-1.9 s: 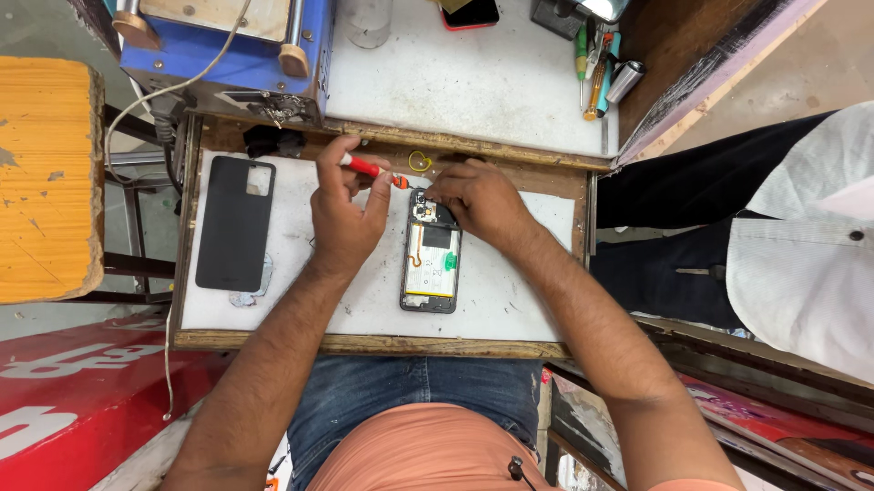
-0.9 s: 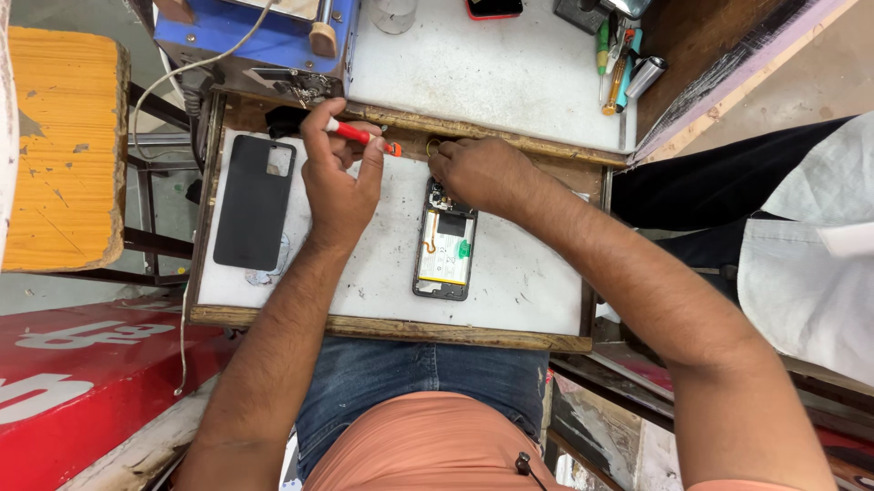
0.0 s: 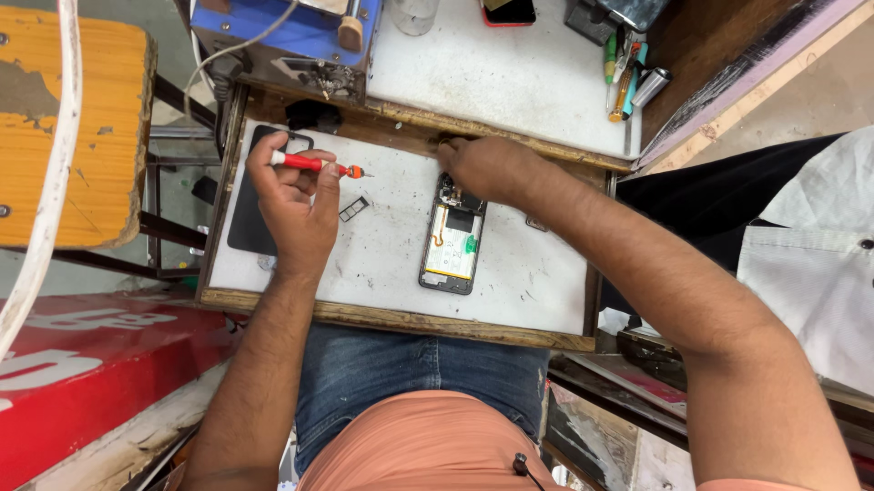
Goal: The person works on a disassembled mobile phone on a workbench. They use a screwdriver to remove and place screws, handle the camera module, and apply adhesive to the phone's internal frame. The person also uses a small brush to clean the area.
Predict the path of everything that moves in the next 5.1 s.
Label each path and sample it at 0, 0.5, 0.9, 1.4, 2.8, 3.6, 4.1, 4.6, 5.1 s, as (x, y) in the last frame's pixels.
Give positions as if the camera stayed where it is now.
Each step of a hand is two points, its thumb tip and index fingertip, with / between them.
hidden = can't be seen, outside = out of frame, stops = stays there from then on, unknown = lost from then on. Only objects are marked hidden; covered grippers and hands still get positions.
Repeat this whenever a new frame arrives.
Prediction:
red precision screwdriver: (317, 165) (328, 170) (328, 170) (321, 169) (266, 83) (284, 88) (286, 86) (292, 83) (281, 80)
left hand: (333, 155)/(285, 122) (345, 160)/(299, 126) (345, 160)/(301, 126) (337, 158)/(288, 125) (315, 87)/(304, 88) (328, 105)/(315, 76) (332, 93)/(317, 72) (331, 96)/(321, 83) (323, 90)/(313, 86)
right hand: (451, 159)/(461, 166) (450, 182)/(452, 166) (442, 171)/(452, 159) (414, 186)/(417, 175) (515, 211)/(519, 206) (511, 216)/(514, 211) stops

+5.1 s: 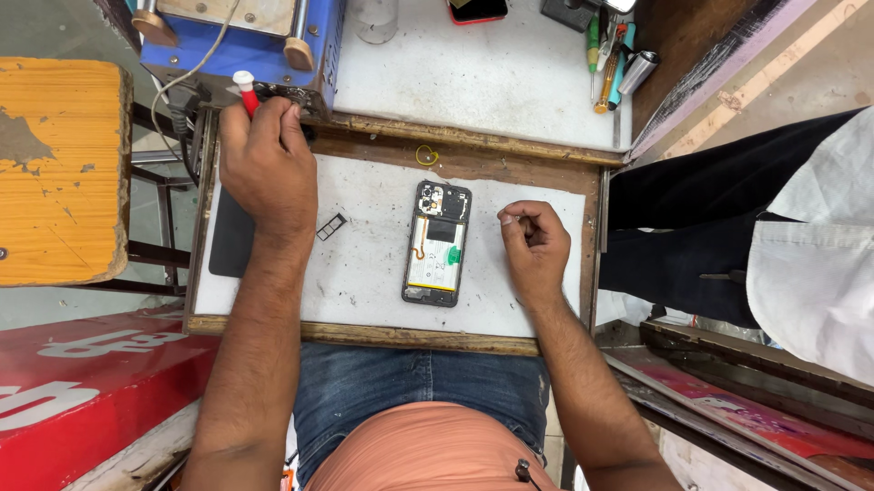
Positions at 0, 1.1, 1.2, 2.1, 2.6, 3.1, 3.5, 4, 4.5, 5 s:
red precision screwdriver: (251, 101) (255, 89) (254, 87) (361, 188) (350, 189) (394, 211) (396, 215) (405, 227) (397, 217) (396, 180)
left hand: (295, 107)/(284, 104) (292, 103)/(283, 96) (291, 100)/(281, 91) (383, 197)/(344, 142) (371, 194)/(320, 146) (422, 212)/(371, 169) (423, 216)/(372, 175) (435, 234)/(392, 195) (427, 216)/(395, 190) (420, 184)/(398, 148)
right hand: (505, 219)/(508, 213) (505, 217)/(508, 212) (505, 216)/(508, 211) (458, 247)/(454, 238) (446, 251)/(444, 238) (442, 258)/(442, 240) (445, 253)/(444, 241) (446, 252)/(448, 243) (451, 245)/(456, 214) (473, 227)/(470, 207)

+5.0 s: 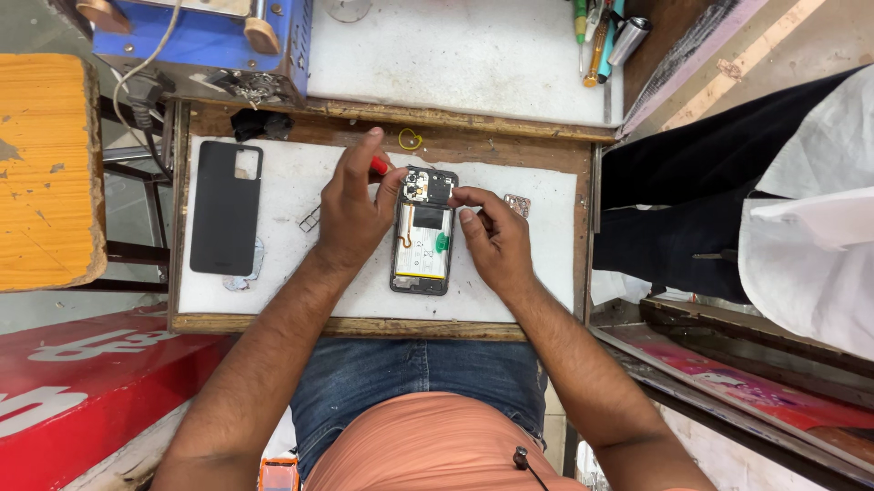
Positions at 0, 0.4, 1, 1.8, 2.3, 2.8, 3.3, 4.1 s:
red precision screwdriver: (380, 166) (383, 165) (379, 163) (382, 166) (384, 167) (380, 169) (382, 169) (343, 151)
left hand: (405, 169)/(379, 133) (410, 168)/(383, 128) (409, 166)/(378, 125) (408, 168)/(382, 132) (411, 170)/(384, 131) (408, 169)/(384, 133) (409, 166)/(385, 130) (362, 146)/(312, 96)

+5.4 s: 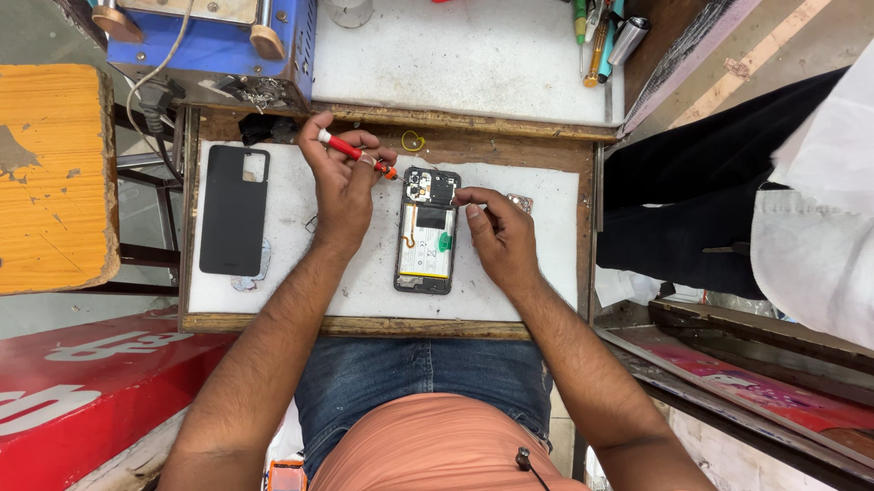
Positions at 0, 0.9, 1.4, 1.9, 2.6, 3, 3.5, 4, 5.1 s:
red precision screwdriver: (356, 153) (357, 156) (372, 161) (403, 170) (213, 120) (163, 84) (287, 126) (391, 184) (530, 73)
left hand: (371, 148)/(332, 102) (371, 150)/(335, 100) (384, 156)/(367, 110) (420, 170)/(414, 135) (240, 105)/(203, 84) (166, 55)/(147, 36) (307, 130)/(301, 119) (404, 206)/(408, 194) (275, 248)/(235, 215)
right hand: (468, 207)/(461, 193) (469, 205)/(461, 192) (467, 206)/(460, 192) (466, 206)/(459, 192) (463, 213)/(457, 198) (474, 202)/(465, 188) (505, 182)/(495, 169) (460, 209)/(449, 200) (512, 221)/(514, 194)

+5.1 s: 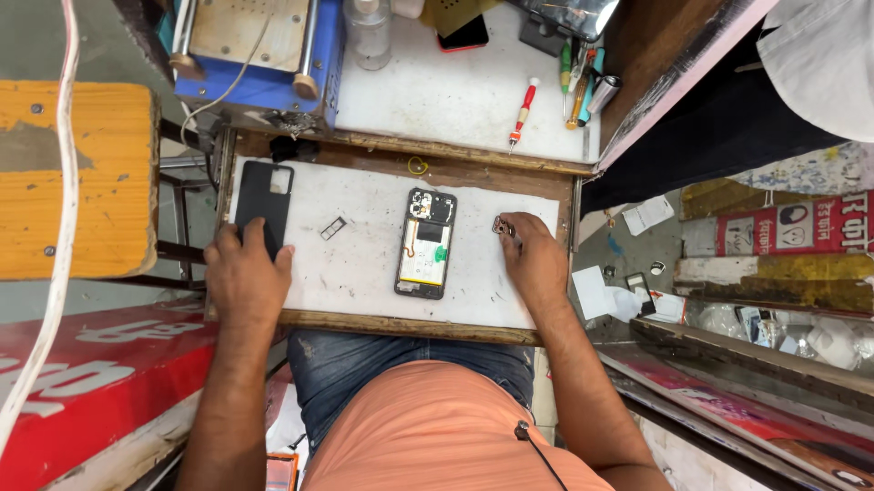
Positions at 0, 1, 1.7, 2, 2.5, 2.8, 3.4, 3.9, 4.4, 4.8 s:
opened phone with exposed battery: (426, 244) (426, 244) (426, 244) (426, 244) (426, 245) (426, 238) (450, 256) stops
small copper-coloured camera cover: (503, 225) (422, 236) (417, 207) (420, 206) (419, 203) (419, 205) (483, 243) stops
silver and black glue tube: (602, 94) (602, 94) (602, 94) (602, 94) (602, 94) (602, 94) (602, 94) (602, 94) (522, 170) (462, 227)
left hand: (288, 251)/(255, 220) (406, 264)/(402, 229) (405, 208)/(422, 202) (408, 201)/(421, 183) (404, 225)/(416, 204) (428, 276)/(416, 224) (432, 283)/(455, 233) (287, 245)/(268, 211) (286, 242)/(264, 214) (428, 290)/(418, 239)
right hand: (502, 239)/(504, 215) (429, 230)/(421, 218) (453, 259)/(449, 249) (452, 263)/(448, 252) (453, 266)/(450, 255) (440, 286)/(434, 277) (470, 263)/(462, 256) (559, 143)/(599, 88) (590, 95)/(590, 83) (461, 237)/(470, 196)

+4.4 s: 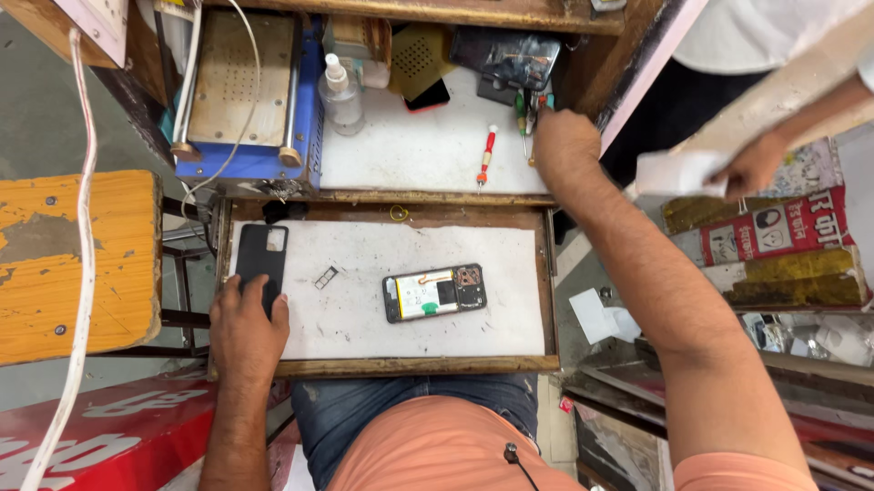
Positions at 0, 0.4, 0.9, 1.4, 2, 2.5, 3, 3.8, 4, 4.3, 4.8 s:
silver and black glue tube: (495, 207) (446, 265) (405, 305) (393, 298) (376, 287) (399, 272) (454, 267) (432, 266) (430, 267) (424, 267) (390, 270)
left hand: (284, 298)/(261, 273) (421, 328)/(407, 281) (418, 313)/(417, 288) (397, 300)/(390, 291) (369, 278)/(385, 292) (409, 285)/(415, 268) (464, 278)/(463, 260) (443, 278)/(440, 261) (440, 279)/(436, 263) (435, 278)/(431, 264) (400, 281)/(392, 268)
right hand: (549, 134)/(547, 124) (446, 274)/(451, 236) (416, 315)/(416, 294) (412, 323)/(417, 315) (502, 279)/(507, 274) (489, 289)/(497, 282) (475, 300)/(472, 282) (476, 303)/(472, 283) (477, 301)/(471, 283) (489, 295)/(484, 281) (493, 296)/(487, 284)

